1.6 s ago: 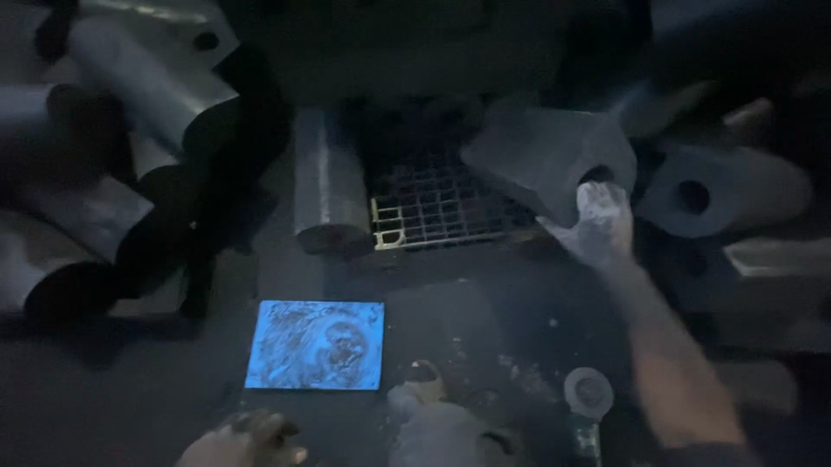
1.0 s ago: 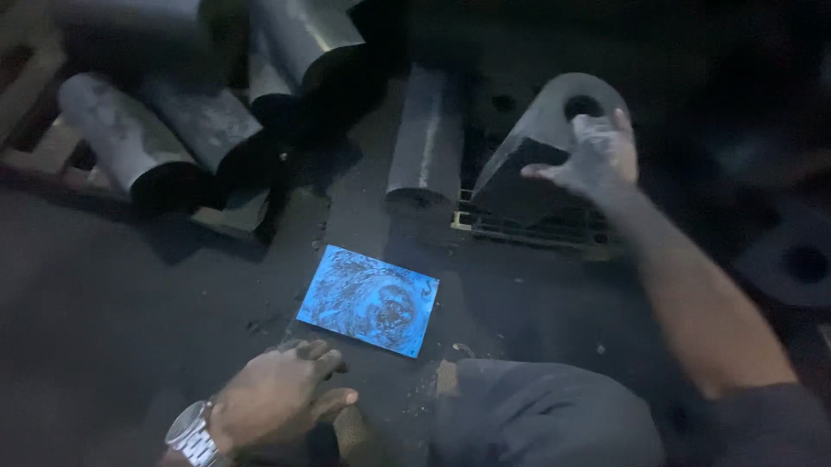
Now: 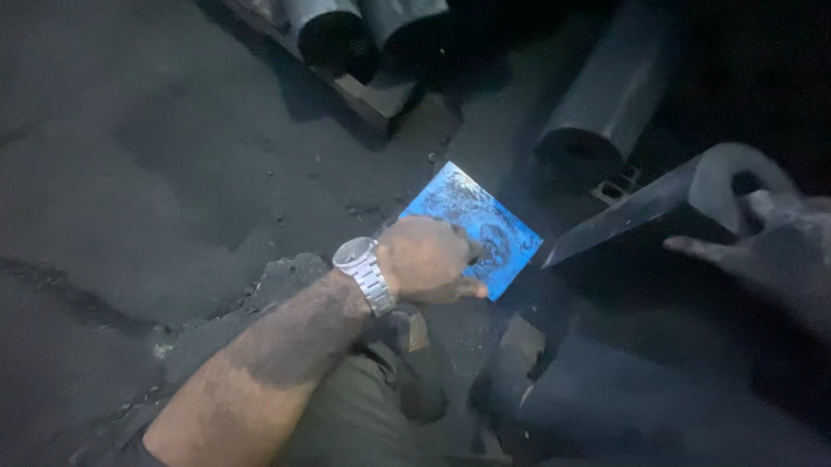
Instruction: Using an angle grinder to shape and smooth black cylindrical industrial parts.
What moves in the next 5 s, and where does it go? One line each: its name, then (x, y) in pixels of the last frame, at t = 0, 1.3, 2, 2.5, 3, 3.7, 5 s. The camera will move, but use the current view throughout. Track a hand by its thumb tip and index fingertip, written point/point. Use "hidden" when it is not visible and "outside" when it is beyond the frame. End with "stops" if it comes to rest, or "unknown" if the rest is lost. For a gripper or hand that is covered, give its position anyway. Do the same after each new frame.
black D-shaped block with a bore: (682, 231) (515, 237) (482, 241) (503, 235) (496, 197) stops
teal angle grinder with green disc: hidden hidden outside outside (795, 457) (631, 256) (584, 271)
left hand: (486, 298)/(475, 261) (479, 303)/(467, 266) (479, 300)/(495, 263) (516, 294)/(514, 255) (726, 458)/(686, 397) (586, 404)/(575, 315) (590, 312)/(578, 312)
right hand: (669, 248)/(714, 206) (690, 318)/(721, 268) outside outside unknown

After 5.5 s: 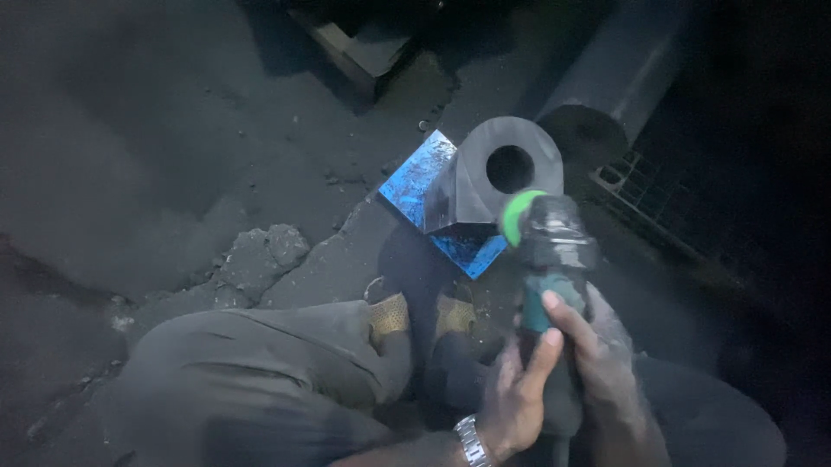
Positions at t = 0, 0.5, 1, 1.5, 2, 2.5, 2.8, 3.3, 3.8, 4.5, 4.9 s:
teal angle grinder with green disc: (552, 301) (558, 299) (558, 300) (537, 295) (534, 296) (530, 288) (549, 299) (569, 308) (578, 298) (635, 319) (601, 311)
left hand: (551, 335)/(555, 318) (554, 333)/(555, 328) (546, 332)/(555, 324) (530, 328)/(543, 314) (529, 329)/(532, 320) (524, 323)/(543, 312) (537, 331)/(546, 317) (556, 344)/(559, 330) (572, 329)/(559, 321) (537, 232)/(489, 179) (508, 249)/(509, 187)
right hand: (549, 297)/(539, 289) (550, 293)/(543, 286) (549, 293)/(542, 285) (534, 287)/(534, 278) (532, 289)/(534, 278) (529, 282)/(529, 272) (534, 290)/(530, 283) (555, 302)/(550, 297) (569, 291)/(563, 287) (665, 316)/(617, 286) (623, 299)/(588, 284)

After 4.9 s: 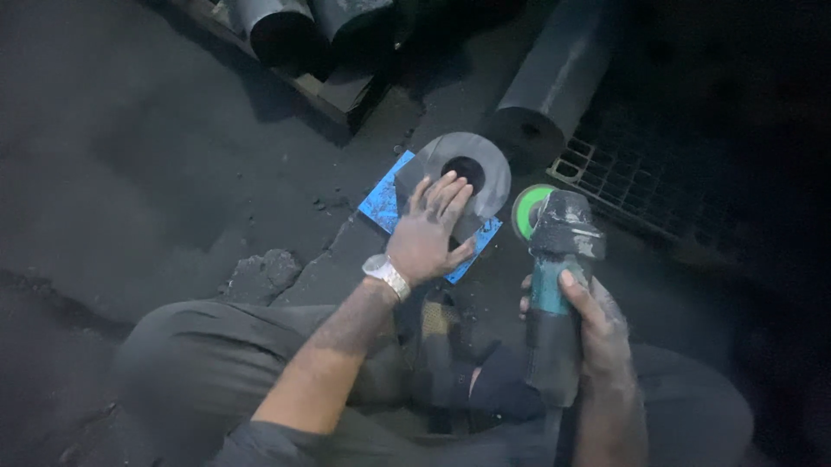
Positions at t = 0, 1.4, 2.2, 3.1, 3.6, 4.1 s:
teal angle grinder with green disc: (556, 288) (521, 299) (520, 294) (525, 294) (532, 292) (532, 286)
left hand: (474, 244)/(467, 187) (518, 327)/(529, 335) (505, 322)/(523, 326) (512, 340)/(525, 328) (516, 321)/(527, 325) (521, 307)/(543, 326)
right hand: (569, 273)/(546, 267) (520, 292)/(523, 290) (505, 283)/(504, 280) (507, 279)/(506, 279) (517, 275)/(513, 275) (523, 271)/(516, 274)

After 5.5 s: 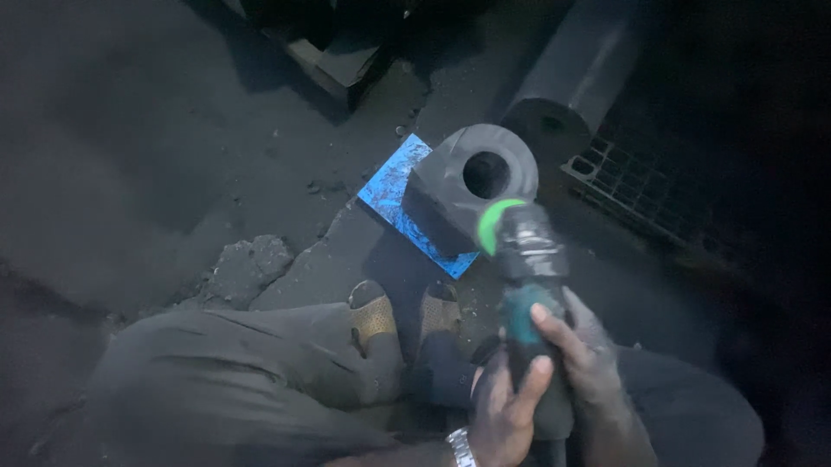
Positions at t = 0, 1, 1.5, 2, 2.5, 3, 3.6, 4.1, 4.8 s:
teal angle grinder with green disc: (532, 311) (527, 328) (539, 332) (516, 309) (522, 315) (532, 322) (519, 314) (510, 300) (499, 278)
left hand: (545, 361)/(547, 338) (530, 407)/(529, 386) (529, 406)/(534, 375) (525, 364)/(533, 345) (521, 380)/(521, 346) (524, 377)/(527, 340) (514, 364)/(527, 349) (505, 351)/(521, 332) (493, 326)/(515, 320)
right hand: (539, 307)/(524, 294) (532, 326)/(522, 316) (542, 328)/(532, 327) (529, 306)/(514, 301) (524, 313)/(511, 304) (534, 311)/(521, 303) (526, 307)/(513, 301) (519, 295)/(508, 293) (499, 269)/(490, 266)

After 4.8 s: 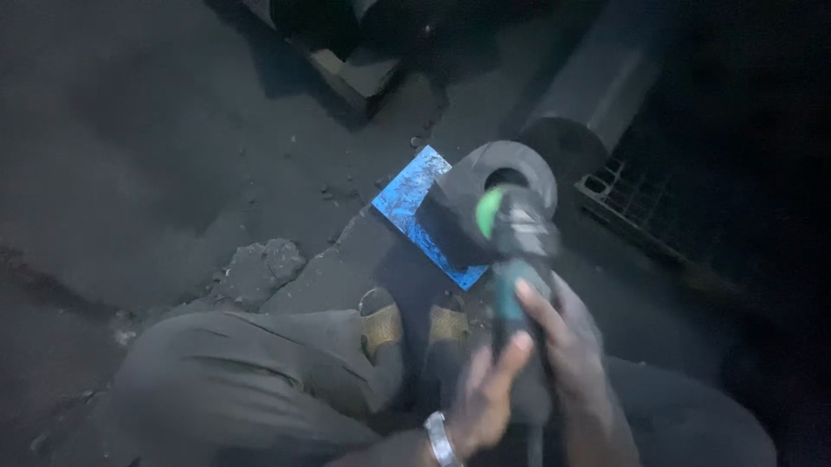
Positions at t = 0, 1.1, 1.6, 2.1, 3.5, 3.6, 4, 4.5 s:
teal angle grinder with green disc: (522, 293) (579, 313) (584, 282) (586, 288) (570, 327) (552, 331) (548, 316) (547, 313)
left hand: (517, 339)/(534, 335) (588, 366)/(576, 346) (594, 326)/(586, 309) (592, 332)/(589, 315) (575, 376)/(567, 339) (562, 380)/(558, 352) (563, 366)/(569, 340) (559, 363)/(564, 340)
right hand: (524, 284)/(511, 281) (593, 316)/(573, 305) (588, 285)/(579, 268) (594, 289)/(576, 279) (572, 331)/(563, 312) (563, 334)/(561, 314) (559, 320)/(554, 301) (551, 321)/(549, 304)

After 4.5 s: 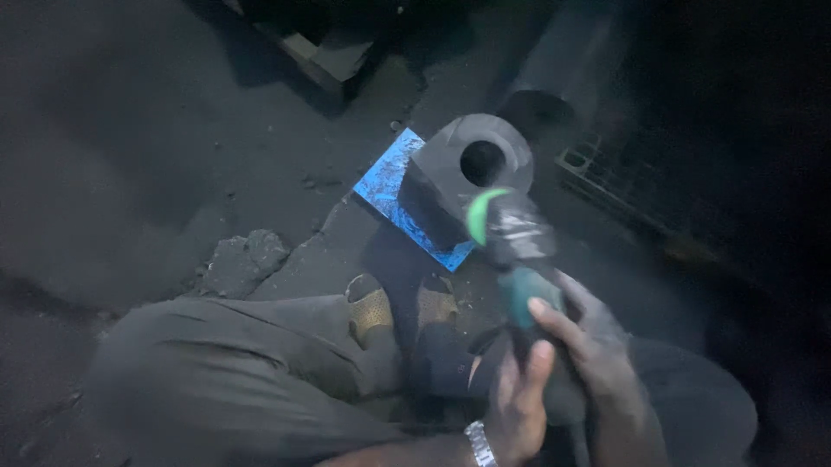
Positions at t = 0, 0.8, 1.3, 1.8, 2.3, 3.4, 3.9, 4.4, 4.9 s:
teal angle grinder with green disc: (530, 297) (528, 292) (529, 299) (538, 307) (551, 304) (570, 341) (544, 320) (543, 317) (543, 306)
left hand: (541, 346)/(549, 323) (542, 345)/(547, 320) (537, 347)/(543, 314) (538, 351)/(545, 318) (552, 349)/(561, 332) (495, 245)/(474, 181) (526, 357)/(515, 349) (526, 366)/(502, 336) (524, 356)/(515, 325)
right hand: (532, 305)/(533, 288) (536, 305)/(535, 288) (528, 303)/(529, 284) (533, 306)/(533, 286) (554, 313)/(546, 297) (575, 356)/(558, 322) (548, 332)/(541, 308) (545, 322)/(539, 301) (548, 313)/(544, 295)

